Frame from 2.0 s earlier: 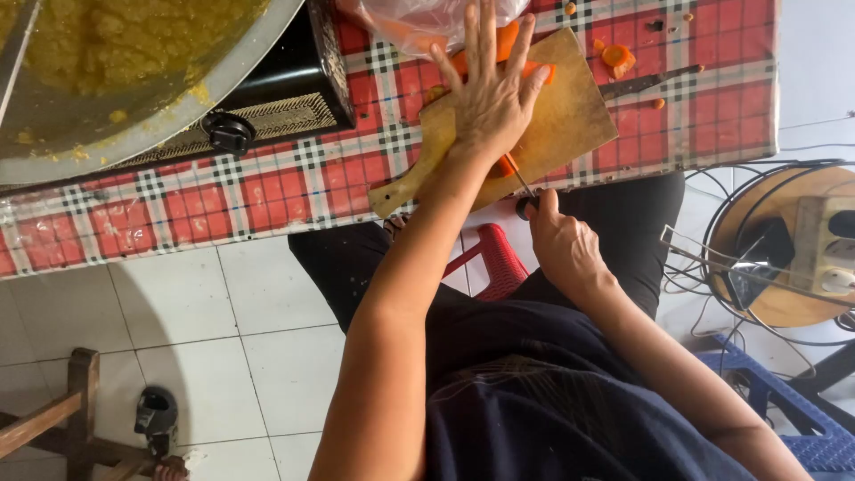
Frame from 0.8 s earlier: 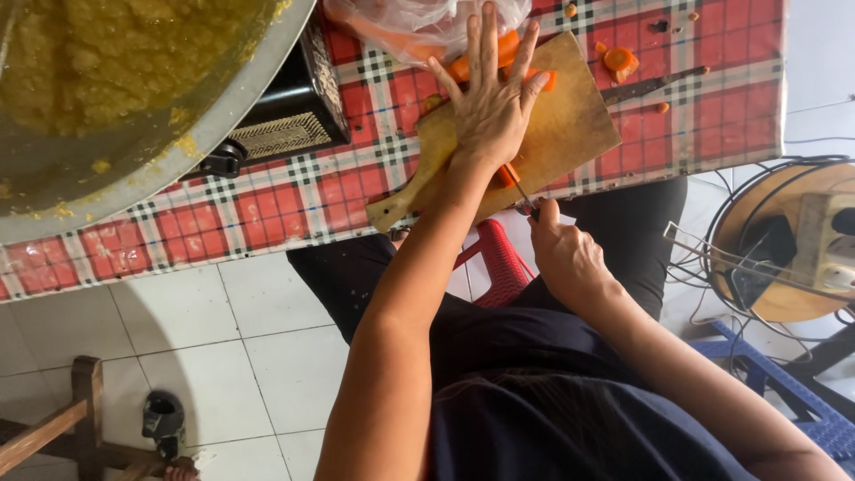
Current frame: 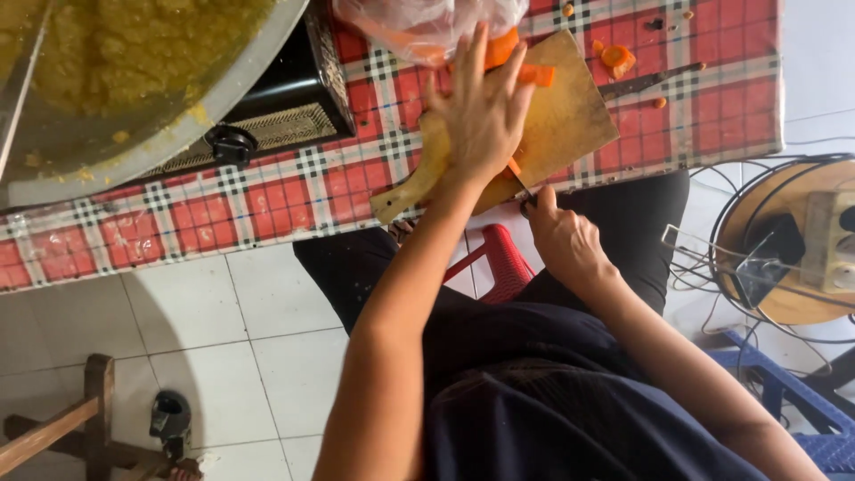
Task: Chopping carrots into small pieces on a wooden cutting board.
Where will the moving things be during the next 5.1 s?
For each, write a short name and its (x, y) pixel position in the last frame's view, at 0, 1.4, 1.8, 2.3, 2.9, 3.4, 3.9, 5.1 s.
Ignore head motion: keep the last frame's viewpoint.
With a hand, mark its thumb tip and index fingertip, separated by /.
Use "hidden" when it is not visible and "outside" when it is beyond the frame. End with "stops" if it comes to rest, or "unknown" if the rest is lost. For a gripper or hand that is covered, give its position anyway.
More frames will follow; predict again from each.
kitchen knife with black handle: (525, 188) (532, 180) (532, 180) (520, 173) (516, 175) stops
left hand: (536, 84)/(521, 38) (506, 178)/(494, 163) (510, 183)/(491, 166) (504, 188)/(490, 179) (501, 189)/(491, 181) (505, 188)/(493, 182) (506, 187)/(492, 185) (507, 179)/(491, 175)
right hand: (531, 212)/(548, 204) (554, 223)/(558, 207) (555, 222)/(559, 205) (539, 216)/(552, 210) (534, 212)/(552, 211) stops

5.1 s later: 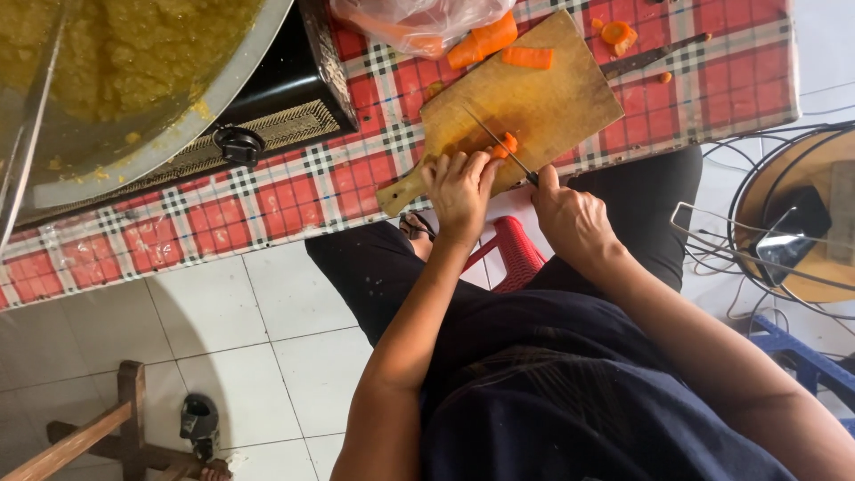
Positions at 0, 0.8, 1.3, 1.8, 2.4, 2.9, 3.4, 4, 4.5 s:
left hand: (505, 160)/(489, 158) (502, 175)/(476, 155) (489, 172)/(479, 165) (490, 169)/(480, 168) (487, 167)/(478, 170) (490, 167)/(481, 168) (491, 171)/(478, 171) (490, 167)/(476, 165) (493, 165)/(478, 172)

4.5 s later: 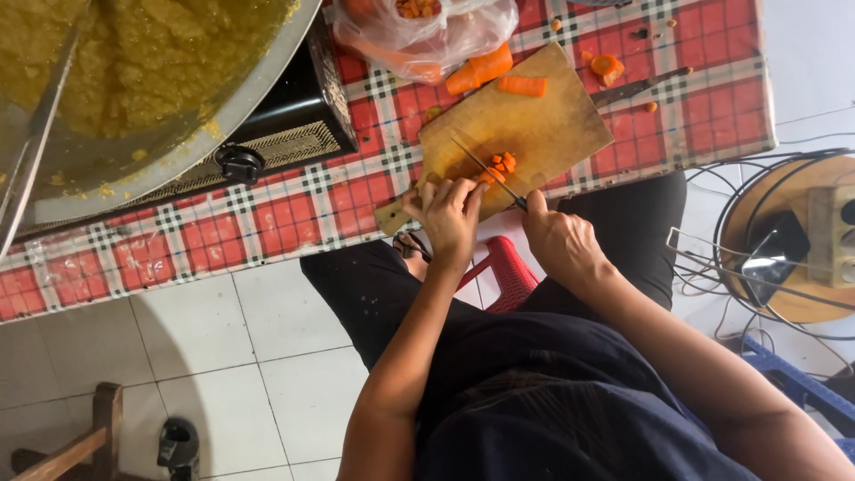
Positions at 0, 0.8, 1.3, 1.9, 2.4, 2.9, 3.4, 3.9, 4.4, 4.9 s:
kitchen knife with black handle: (497, 180) (492, 175) (494, 181) (491, 183) (492, 186) (491, 186) (509, 205) (519, 184) (515, 160) (518, 170)
short carrot section: (522, 86) (522, 86) (522, 86) (522, 86) (522, 86) (522, 86) (522, 86) (498, 117) (474, 148) (480, 165)
pile of diced carrot: (502, 164) (502, 164) (502, 164) (502, 164) (502, 164) (502, 164) (502, 164) (502, 164) (518, 142) (519, 137)
left hand: (491, 184)/(476, 190) (487, 184)/(475, 191) (485, 185)/(476, 189) (486, 184)/(475, 193) (485, 183)/(473, 194) (486, 184)/(477, 192) (508, 148)/(513, 121) (527, 100)/(530, 76) (487, 152)/(470, 145) (489, 172)/(466, 149)
right hand: (523, 218)/(536, 217) (512, 212)/(532, 211) (517, 217)/(535, 218) (515, 219)/(533, 220) (519, 221)/(536, 222) (525, 218)/(533, 213) (518, 227)/(535, 223) (540, 203)/(554, 197) (534, 195)/(552, 190) (536, 210)/(551, 213)

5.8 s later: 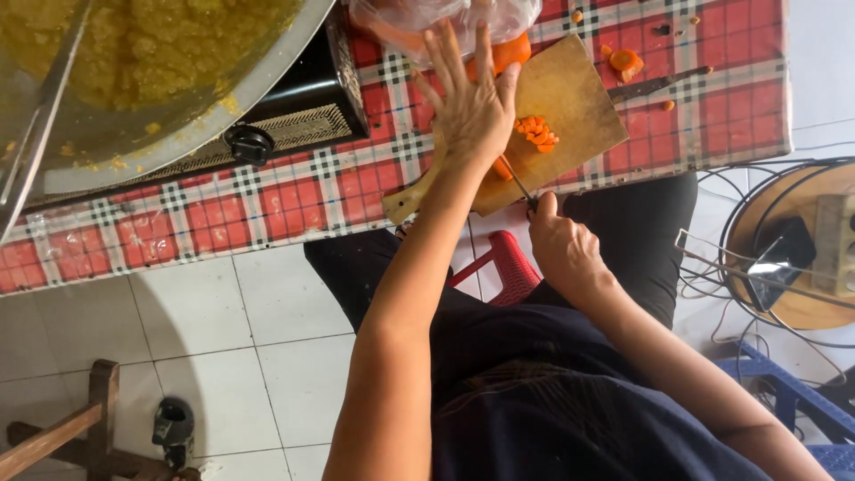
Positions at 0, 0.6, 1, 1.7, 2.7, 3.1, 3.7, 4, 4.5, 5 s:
kitchen knife with black handle: (518, 182) (518, 180) (517, 181) (536, 165) (533, 170) (530, 166) (524, 170) (520, 167) stops
left hand: (516, 67)/(481, 21) (519, 67)/(493, 25) (517, 69)/(494, 26) (503, 139)/(468, 150) (496, 164)/(490, 153) stops
right hand: (532, 218)/(549, 221) (529, 215)/(545, 216) (537, 213)/(544, 213) (547, 212)/(563, 213) (553, 212)/(567, 213) (549, 211)/(566, 213) (543, 211)/(560, 214) (536, 207)/(551, 208) (538, 210)/(555, 213) (535, 210)/(548, 207)

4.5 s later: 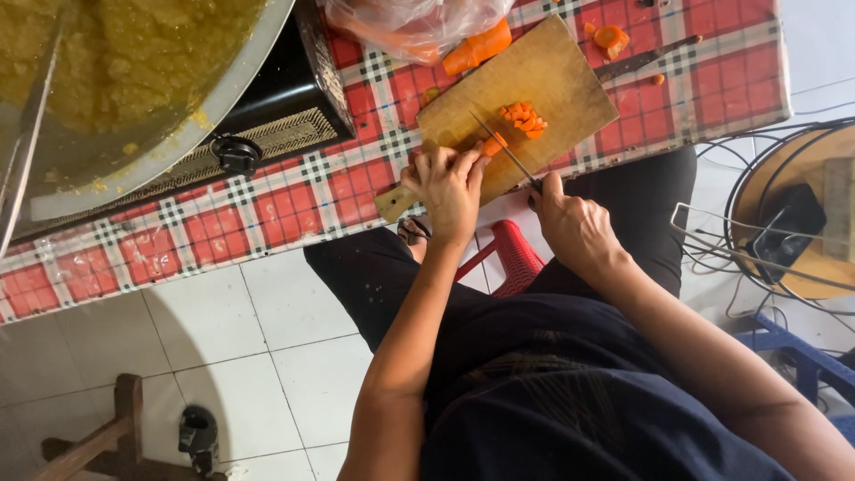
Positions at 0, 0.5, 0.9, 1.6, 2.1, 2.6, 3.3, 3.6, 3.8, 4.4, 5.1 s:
kitchen knife with black handle: (510, 155) (508, 158) (509, 158) (509, 156) (509, 159) (505, 158) (504, 163) (504, 161) (504, 163) (501, 169) (500, 175)
left hand: (490, 155)/(480, 149) (488, 155)/(482, 149) (485, 164)/(471, 148) (481, 162)/(476, 159) (480, 159)/(475, 162) (481, 158)/(477, 159) (478, 166)/(473, 163) (479, 164)/(475, 165) (478, 164)/(474, 165) stops

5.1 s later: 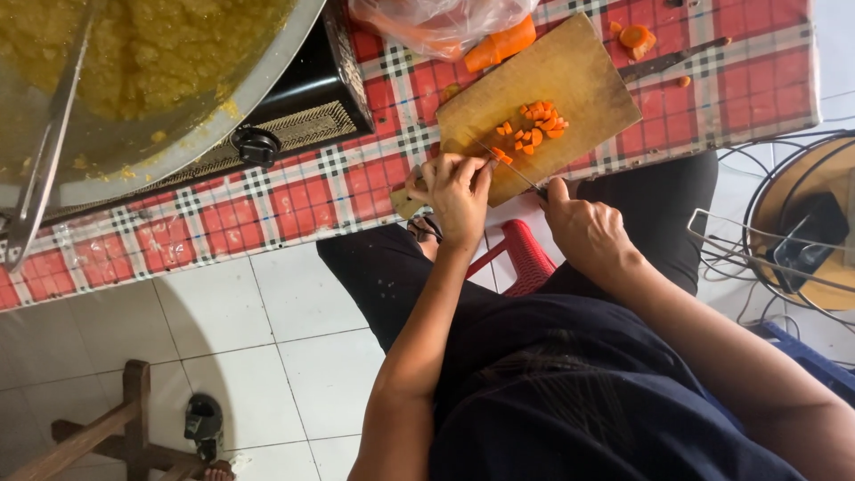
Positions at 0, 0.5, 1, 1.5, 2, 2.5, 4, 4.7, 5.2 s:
kitchen knife with black handle: (514, 171) (522, 161) (509, 182) (536, 204) (555, 191) outside (610, 119) (582, 155) (565, 160)
wooden cutting board: (534, 111) (534, 111) (541, 123) (563, 138) (547, 132) outside (515, 172) (517, 144) (520, 136)
pile of diced carrot: (534, 127) (534, 127) (550, 135) (588, 148) (616, 139) outside hidden hidden hidden
left hand: (491, 160)/(484, 167) (485, 156)/(480, 146) (451, 218)/(440, 177) (496, 254)/(482, 229) (479, 278)/(458, 249) (563, 71)/(522, 1) (445, 262)/(424, 229) (418, 210)/(398, 189) (468, 82)/(448, 55)
right hand: (543, 206)/(559, 204) (542, 205)/(561, 176) (548, 213)/(553, 203) (585, 229)/(583, 209) (617, 224)/(623, 196) outside (614, 175)/(595, 174) (592, 207)/(584, 207) (581, 212)/(575, 209)

